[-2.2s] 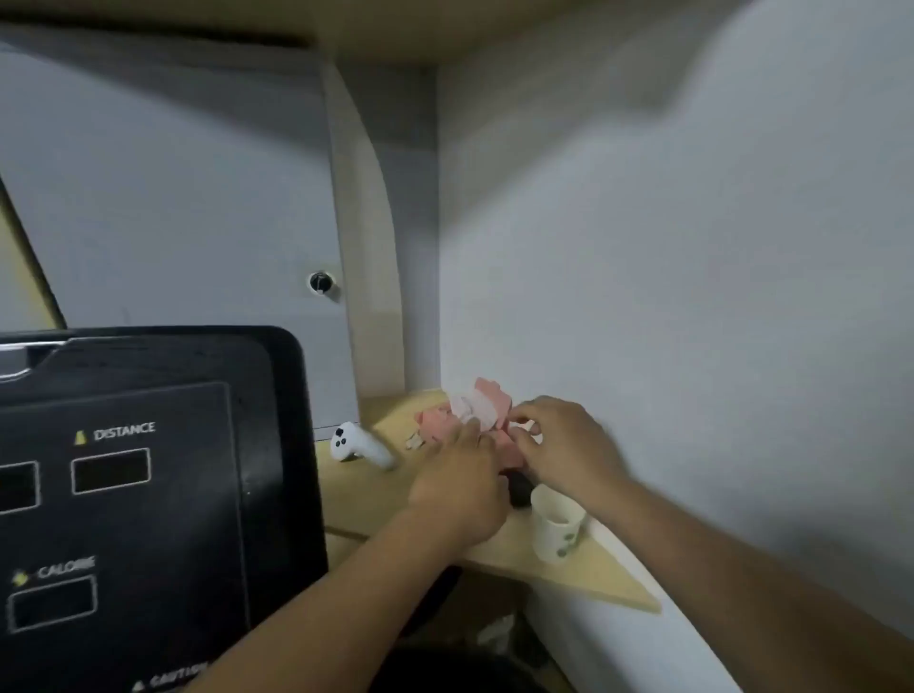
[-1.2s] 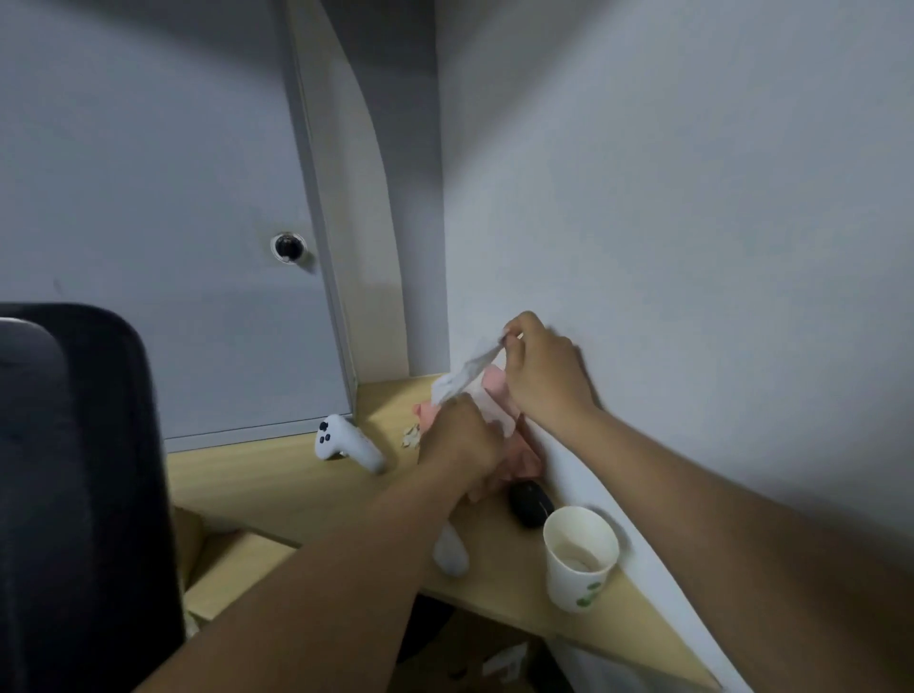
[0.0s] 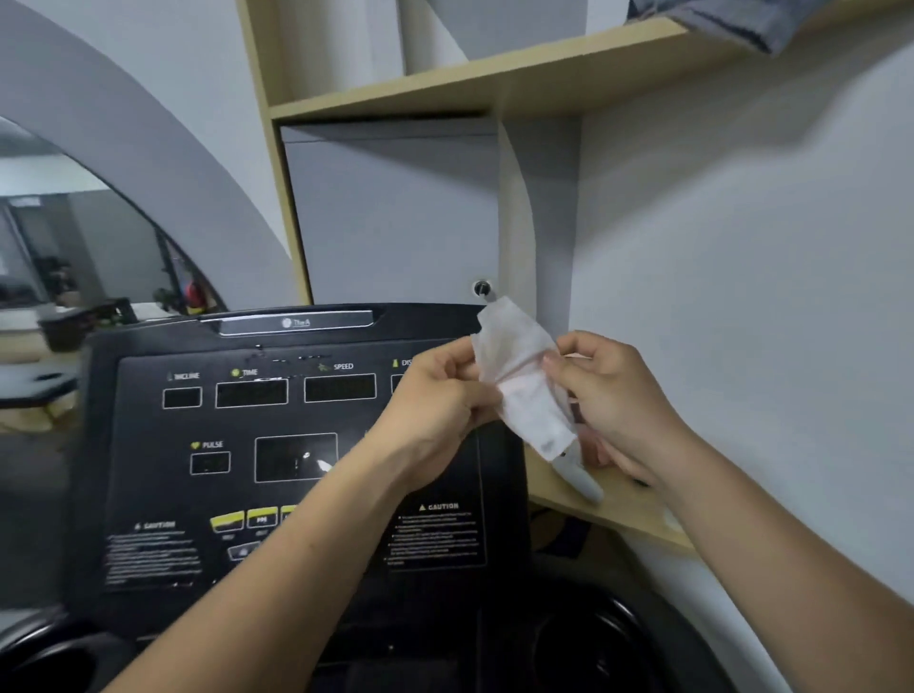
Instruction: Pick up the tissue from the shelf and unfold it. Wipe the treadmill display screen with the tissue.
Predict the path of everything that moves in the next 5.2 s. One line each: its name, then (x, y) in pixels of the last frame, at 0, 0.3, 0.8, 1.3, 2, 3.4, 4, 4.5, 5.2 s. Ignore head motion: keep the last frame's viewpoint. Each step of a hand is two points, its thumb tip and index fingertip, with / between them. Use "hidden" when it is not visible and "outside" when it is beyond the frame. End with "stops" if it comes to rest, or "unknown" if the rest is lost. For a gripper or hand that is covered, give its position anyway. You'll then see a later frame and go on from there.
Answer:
white tissue: (526, 386) (391, 419) (158, 475) (174, 502) (259, 423) (163, 368) (161, 361) (238, 348) (161, 351)
left hand: (495, 400)/(524, 359) (363, 411)/(391, 418) (113, 455)/(100, 476) (42, 498)/(93, 460) (214, 431)/(234, 414) (149, 401)/(131, 348) (148, 401)/(130, 348) (209, 386)/(215, 333) (140, 380)/(128, 327)
right hand: (543, 356)/(532, 363) (418, 401)/(434, 380) (178, 432)/(188, 459) (259, 420)/(259, 431) (271, 433)/(268, 411) (161, 384)/(156, 325) (152, 385)/(153, 332) (225, 392)/(242, 337) (156, 377)/(154, 321)

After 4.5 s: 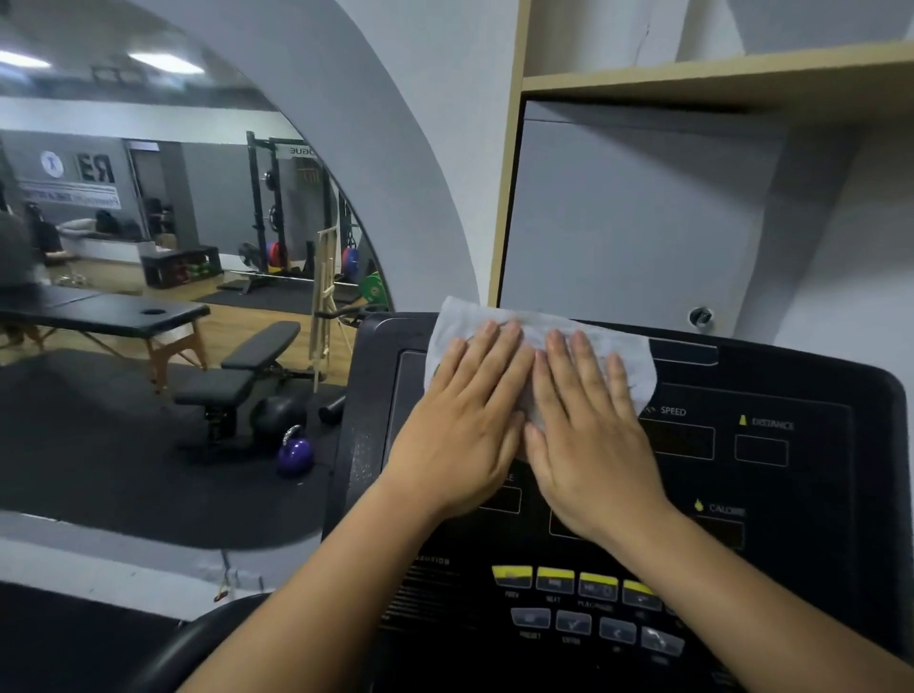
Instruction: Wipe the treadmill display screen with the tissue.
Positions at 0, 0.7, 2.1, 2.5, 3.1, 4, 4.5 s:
white tissue: (537, 363) (437, 348) (501, 363) (551, 352) (625, 347) (704, 426) (752, 422)
left hand: (516, 407)/(520, 341) (426, 381)/(415, 316) (487, 403)/(480, 337) (540, 388)/(534, 319) (616, 389)/(610, 319) (695, 471)/(689, 394) (747, 465)/(745, 391)
right hand: (528, 416)/(542, 350) (444, 381)/(443, 314) (504, 415)/(510, 348) (554, 385)/(564, 320) (625, 388)/(641, 321) (706, 472)/(716, 404) (753, 461)/(764, 393)

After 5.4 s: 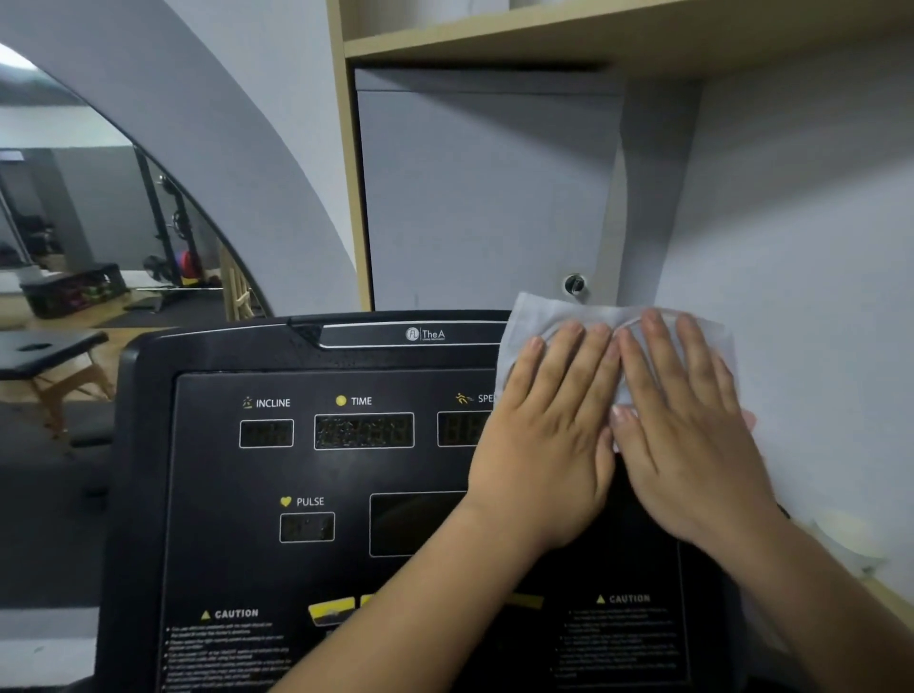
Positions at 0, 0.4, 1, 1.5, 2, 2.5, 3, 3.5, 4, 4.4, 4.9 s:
white tissue: (618, 372) (612, 435) (584, 430) (548, 462) (516, 473) (475, 470) (432, 468) (375, 461) (322, 446) (269, 393) (228, 386)
left hand: (607, 418)/(604, 343) (600, 485)/(598, 402) (573, 478)/(572, 400) (536, 510)/(531, 426) (501, 521)/(496, 437) (462, 525)/(456, 442) (423, 517)/(412, 436) (369, 517)/(347, 436) (317, 499)/(290, 420) (265, 438)/(233, 366) (231, 437)/(188, 366)
right hand: (621, 403)/(631, 334) (622, 478)/(625, 407) (592, 466)/(598, 395) (556, 500)/(563, 423) (523, 517)/(530, 434) (484, 513)/(489, 431) (443, 510)/(448, 427) (389, 499)/(387, 415) (336, 480)/(332, 400) (281, 424)/(267, 351) (243, 414)/(230, 340)

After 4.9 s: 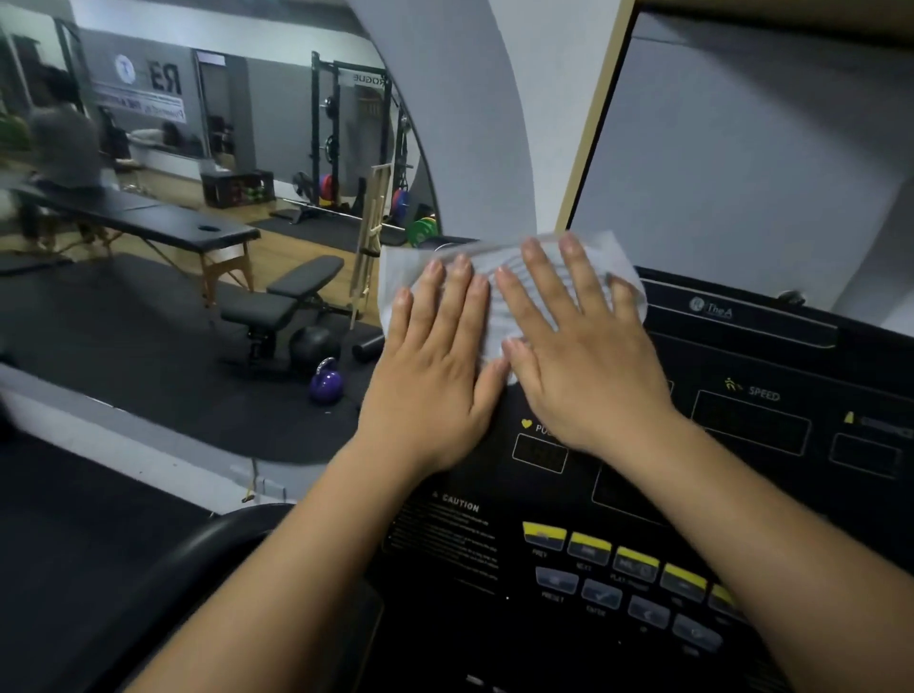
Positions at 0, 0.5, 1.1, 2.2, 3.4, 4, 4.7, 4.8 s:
white tissue: (501, 304) (486, 314) (480, 294) (522, 332) (667, 365) (735, 416) (819, 480) (866, 448)
left hand: (495, 351)/(468, 276) (481, 366)/(459, 290) (470, 338)/(462, 265) (514, 381)/(504, 302) (657, 414)/(655, 327) (715, 467)/(721, 377) (805, 531)/(807, 440) (848, 498)/(849, 410)
right hand: (510, 333)/(512, 262) (492, 343)/(489, 270) (480, 326)/(491, 251) (523, 377)/(535, 302) (669, 424)/(686, 352) (734, 476)/(754, 404) (823, 529)/(845, 453) (861, 493)/(891, 419)

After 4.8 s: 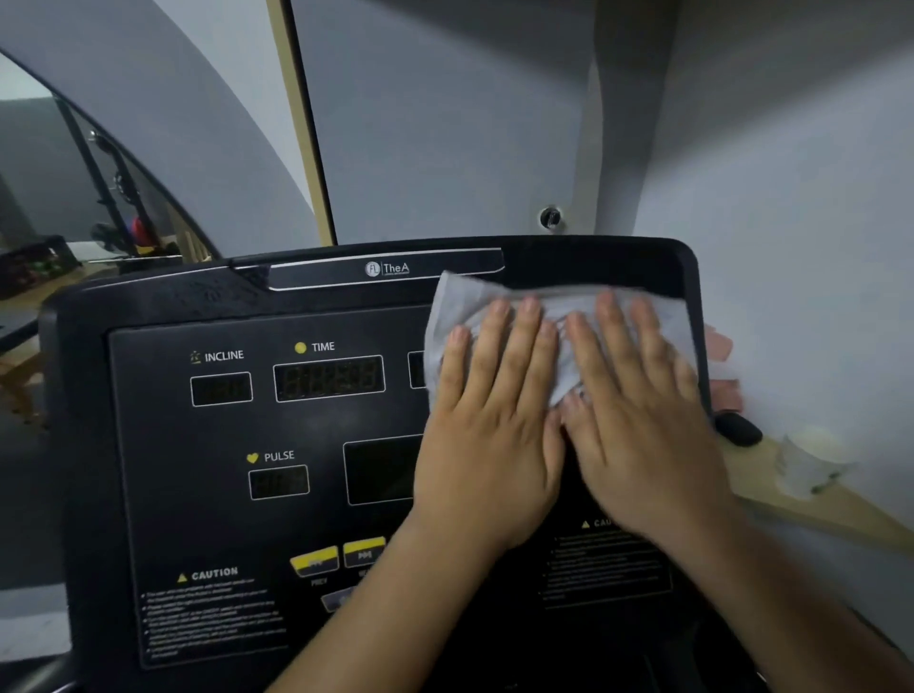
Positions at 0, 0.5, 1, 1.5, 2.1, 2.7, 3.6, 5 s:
white tissue: (561, 349) (607, 382) (615, 458) (582, 497) (513, 444) (413, 404) (295, 509) (160, 500)
left hand: (557, 401)/(538, 320) (600, 438)/(594, 357) (597, 503)/(594, 419) (570, 563)/(561, 472) (493, 495)/(488, 414) (389, 455)/(378, 374) (273, 568)/(253, 481) (153, 550)/(118, 469)
right hand: (571, 390)/(577, 313) (615, 425)/(624, 351) (622, 506)/(634, 429) (590, 544)/(599, 459) (516, 499)/(526, 415) (420, 461)/(427, 375) (307, 567)/(299, 473) (185, 561)/(162, 469)

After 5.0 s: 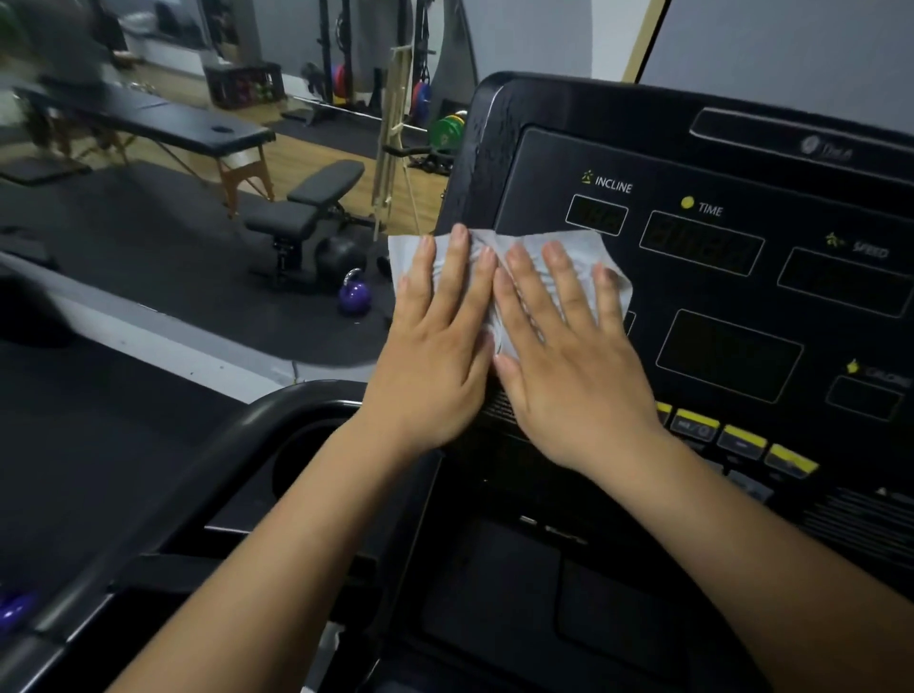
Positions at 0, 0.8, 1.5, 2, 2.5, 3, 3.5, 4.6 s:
white tissue: (500, 290) (515, 381) (521, 364) (565, 373) (629, 427) (687, 445) (769, 461) outside
left hand: (480, 327)/(478, 251) (482, 405)/(494, 360) (500, 385)/(520, 323) (514, 413)/(560, 340) (615, 457)/(629, 385) (672, 473)/(702, 405) (750, 497)/(777, 426) outside
right hand: (502, 346)/(510, 266) (530, 457)/(520, 385) (528, 446)/(521, 380) (581, 436)/(580, 368) (636, 505)/(636, 429) (687, 519)/(696, 447) (765, 533)/(774, 460) outside

